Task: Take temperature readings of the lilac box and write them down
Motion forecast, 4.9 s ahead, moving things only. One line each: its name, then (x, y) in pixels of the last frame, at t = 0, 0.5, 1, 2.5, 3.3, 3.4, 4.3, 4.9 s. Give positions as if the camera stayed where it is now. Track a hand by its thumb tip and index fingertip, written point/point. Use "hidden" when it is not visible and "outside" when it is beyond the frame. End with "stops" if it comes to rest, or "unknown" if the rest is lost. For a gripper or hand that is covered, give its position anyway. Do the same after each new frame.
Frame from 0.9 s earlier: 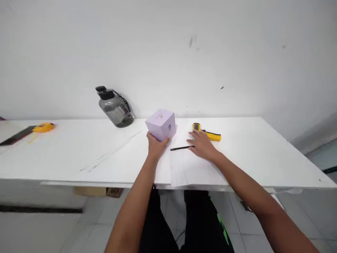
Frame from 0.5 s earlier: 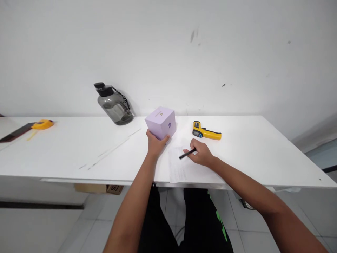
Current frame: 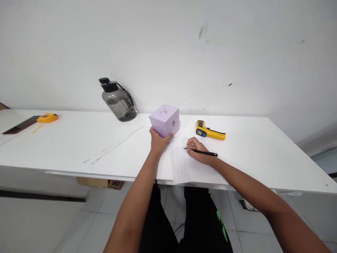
black pen: (202, 152) (196, 147) (196, 146) (195, 146) (199, 150) (195, 151) (181, 151) (181, 151)
yellow infrared thermometer: (209, 131) (209, 131) (209, 131) (209, 131) (209, 131) (209, 131) (210, 119) (182, 134)
right hand: (185, 150)/(187, 147) (184, 148)/(189, 155) (184, 148)/(190, 155) (185, 146)/(192, 154) (188, 142)/(187, 141) (192, 142)/(187, 139) (202, 125)/(207, 124) (174, 144)/(175, 138)

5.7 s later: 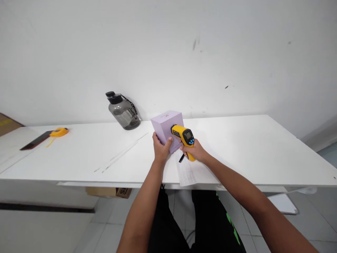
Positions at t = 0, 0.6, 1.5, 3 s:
yellow infrared thermometer: (185, 138) (189, 131) (195, 128) (193, 129)
left hand: (171, 137)/(159, 131) (172, 136)/(155, 130) (171, 136)/(151, 128) (165, 132)/(162, 129)
right hand: (179, 148)/(180, 143) (183, 139)/(187, 133) (187, 135)/(192, 133) (186, 136)/(191, 134)

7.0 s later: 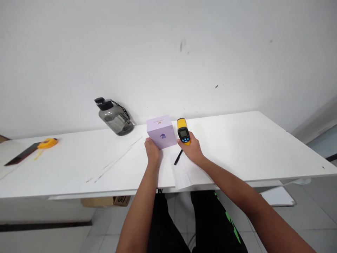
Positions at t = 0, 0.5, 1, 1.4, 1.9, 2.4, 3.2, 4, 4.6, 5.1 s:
black pen: (179, 156) (179, 156) (179, 156) (179, 156) (179, 156) (176, 154) (196, 151) (193, 150) stops
yellow infrared thermometer: (183, 131) (183, 132) (180, 133) (177, 133) (170, 136) (165, 135) (172, 138) (168, 139) stops
right hand: (177, 140)/(182, 136) (177, 140)/(181, 137) (175, 143)/(177, 136) (171, 146)/(176, 132) (174, 155)/(167, 137) (177, 154)/(176, 158) (181, 146)/(183, 157) (180, 152)/(187, 159) stops

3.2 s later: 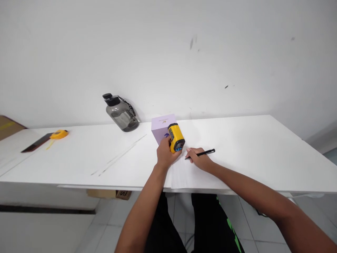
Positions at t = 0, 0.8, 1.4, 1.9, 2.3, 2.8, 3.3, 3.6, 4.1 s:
left hand: (178, 148)/(172, 138) (180, 147)/(174, 144) (180, 148)/(174, 144) (183, 148)/(173, 145) (184, 148)/(174, 144) (184, 148)/(173, 142) (184, 149)/(175, 144) (184, 149)/(174, 144) (184, 149)/(172, 139)

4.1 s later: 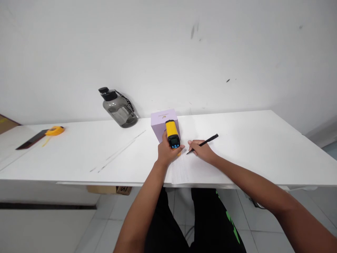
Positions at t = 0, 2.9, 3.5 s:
lilac box: (163, 123) (168, 130) (166, 130)
black pen: (203, 143) (200, 136) (200, 136)
yellow infrared thermometer: (173, 135) (185, 134) (181, 137)
left hand: (184, 144)/(172, 135) (171, 137)/(157, 130) (165, 135)/(157, 133)
right hand: (187, 141)/(189, 151) (178, 142)/(183, 140) (174, 147)/(180, 145)

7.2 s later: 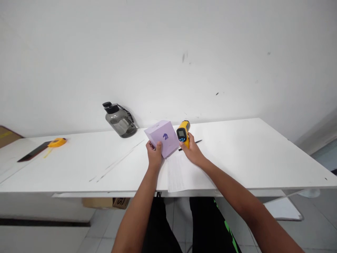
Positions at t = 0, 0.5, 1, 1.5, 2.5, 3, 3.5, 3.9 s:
lilac box: (163, 138) (158, 136) (157, 136) stops
yellow infrared thermometer: (184, 134) (180, 138) (180, 134) (175, 143) stops
left hand: (159, 140)/(152, 140) (163, 141)/(147, 140) (165, 145)/(149, 140) (171, 147)/(169, 152) (171, 144)/(163, 139) (171, 144)/(166, 138) (170, 145)/(167, 138) (176, 149)/(168, 136)
right hand: (178, 142)/(183, 133) (181, 147)/(182, 137) (179, 144)/(182, 132) (176, 153)/(178, 138) (180, 150)/(177, 139) (179, 151)/(177, 139) (176, 153)/(177, 139) (178, 151)/(178, 140)

